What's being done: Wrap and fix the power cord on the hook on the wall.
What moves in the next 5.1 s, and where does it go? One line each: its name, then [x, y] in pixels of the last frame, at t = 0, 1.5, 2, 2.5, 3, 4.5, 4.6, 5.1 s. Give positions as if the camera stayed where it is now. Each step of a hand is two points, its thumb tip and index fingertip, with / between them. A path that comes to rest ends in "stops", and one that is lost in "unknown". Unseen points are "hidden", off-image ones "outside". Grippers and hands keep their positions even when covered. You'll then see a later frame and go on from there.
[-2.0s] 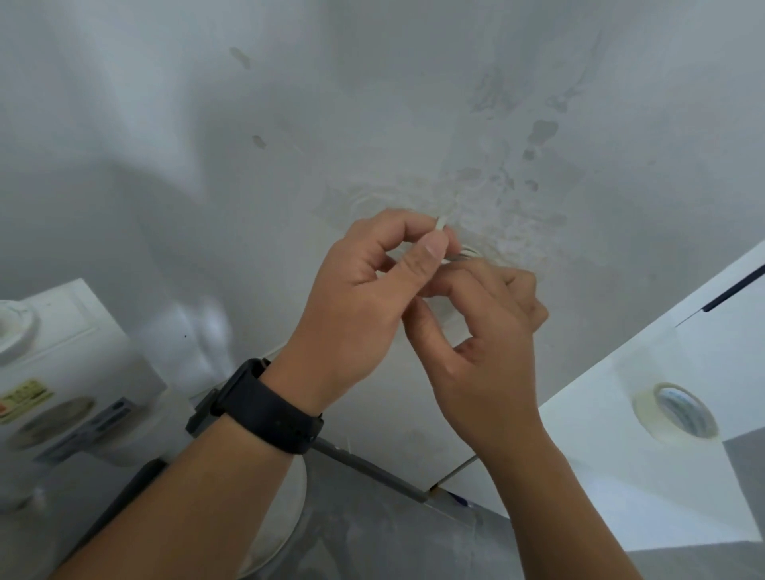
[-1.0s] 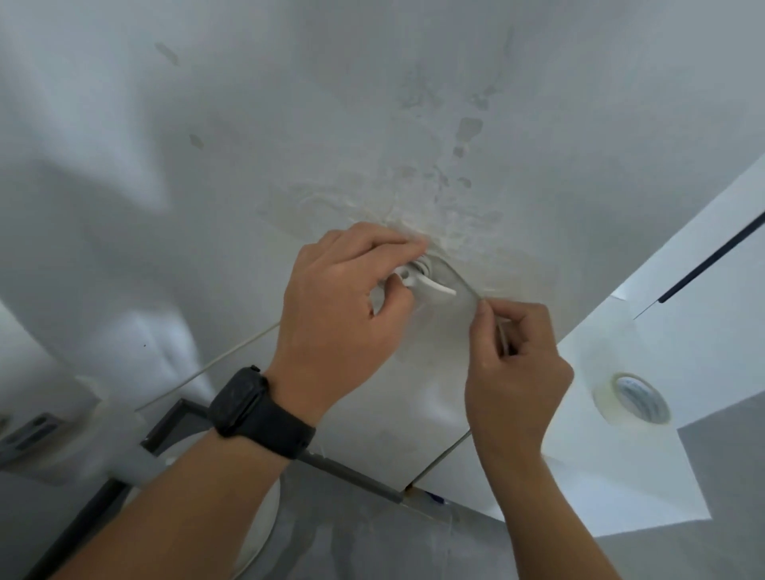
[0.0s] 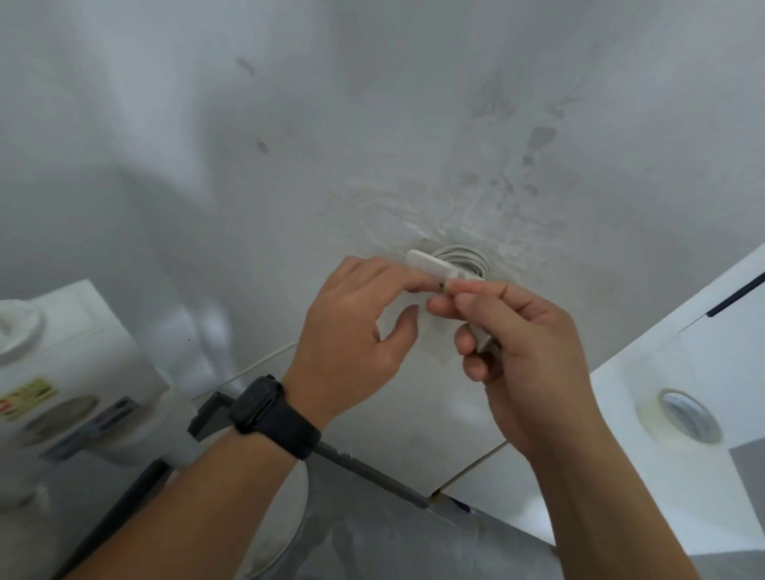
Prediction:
white power cord with plug: [461, 261] [456, 260] [456, 254] [464, 258] [458, 259] [427, 289] [426, 283] [443, 257]
left hand: [405, 306]/[425, 284] [453, 296]/[446, 296] [458, 287]/[448, 287] [463, 289]/[430, 264] [453, 293]/[422, 269] [376, 247]/[376, 266] [371, 232]/[376, 256] [454, 214]/[452, 199]
right hand: [459, 304]/[447, 294] [483, 246]/[483, 252] [461, 265]/[473, 259] [466, 279]/[479, 257] [464, 281]/[477, 267] [439, 290]/[444, 244] [441, 278]/[446, 244] [421, 257]/[456, 253]

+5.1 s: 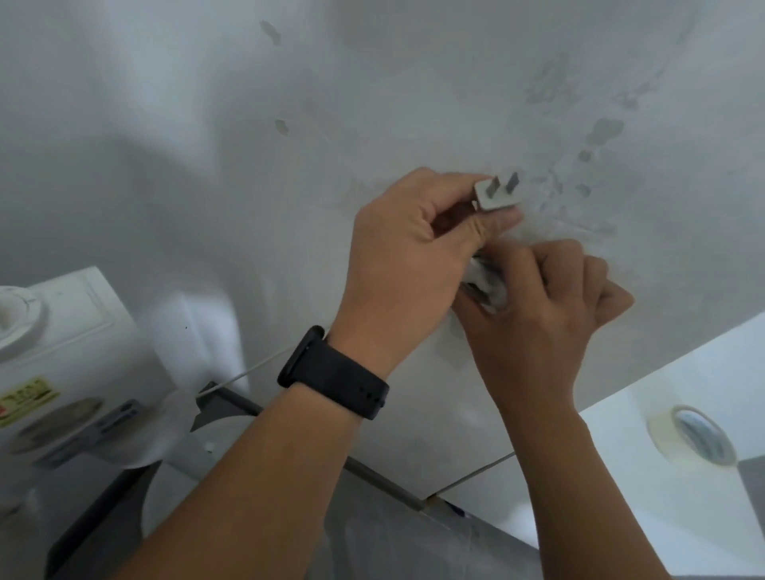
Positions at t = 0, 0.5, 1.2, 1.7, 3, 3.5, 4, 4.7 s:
white power cord with plug: [480, 257] [510, 240] [509, 246] [504, 257] [499, 272] [500, 271] [501, 266] [502, 264]
left hand: [501, 210]/[498, 194] [444, 209]/[461, 196] [479, 251]/[472, 254] [515, 279]/[471, 250] [474, 290]/[485, 235] [470, 286]/[484, 239] [466, 279]/[481, 237] [482, 272]/[477, 254]
right hand: [456, 256]/[491, 253] [492, 224]/[499, 218] [541, 197]/[548, 204] [543, 190]/[548, 226] [500, 313]/[478, 313] [486, 304]/[459, 315] [483, 298]/[457, 324] [493, 291]/[457, 314]

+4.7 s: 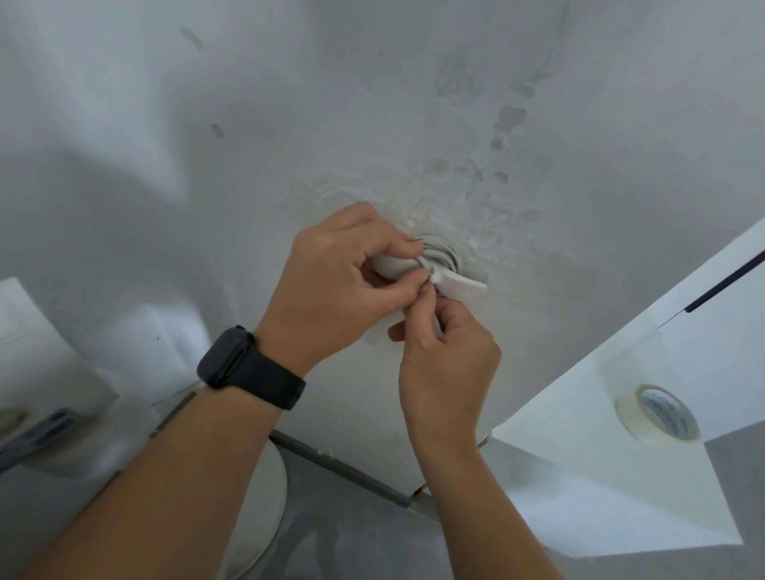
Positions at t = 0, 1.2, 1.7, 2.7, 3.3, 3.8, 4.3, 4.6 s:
left hand: [417, 264]/[412, 247] [402, 276]/[402, 252] [408, 272]/[405, 265] [372, 265]/[387, 271] [421, 279]/[425, 290] [415, 285]/[407, 288] [411, 289]/[399, 288] [412, 291]/[395, 288]
right hand: [430, 282]/[399, 306] [419, 288]/[463, 279] [435, 281]/[452, 295] [426, 289]/[409, 307] [440, 291]/[418, 320] [428, 295]/[404, 312] [423, 287]/[406, 334] [419, 284]/[399, 330]

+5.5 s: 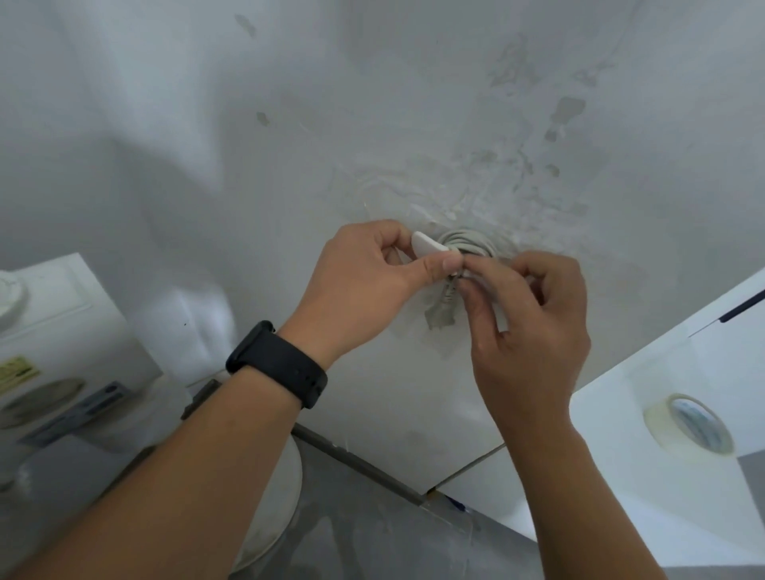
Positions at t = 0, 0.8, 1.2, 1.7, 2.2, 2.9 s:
left hand: [457, 253]/[429, 265] [451, 272]/[433, 262] [452, 268]/[434, 263] [446, 272]/[436, 259] [442, 269]/[435, 261] [449, 266]/[434, 261]
right hand: [473, 274]/[479, 257] [479, 279]/[467, 273] [482, 283]/[490, 283] [480, 280]/[483, 278] [460, 277]/[465, 274] [473, 275]/[495, 247]

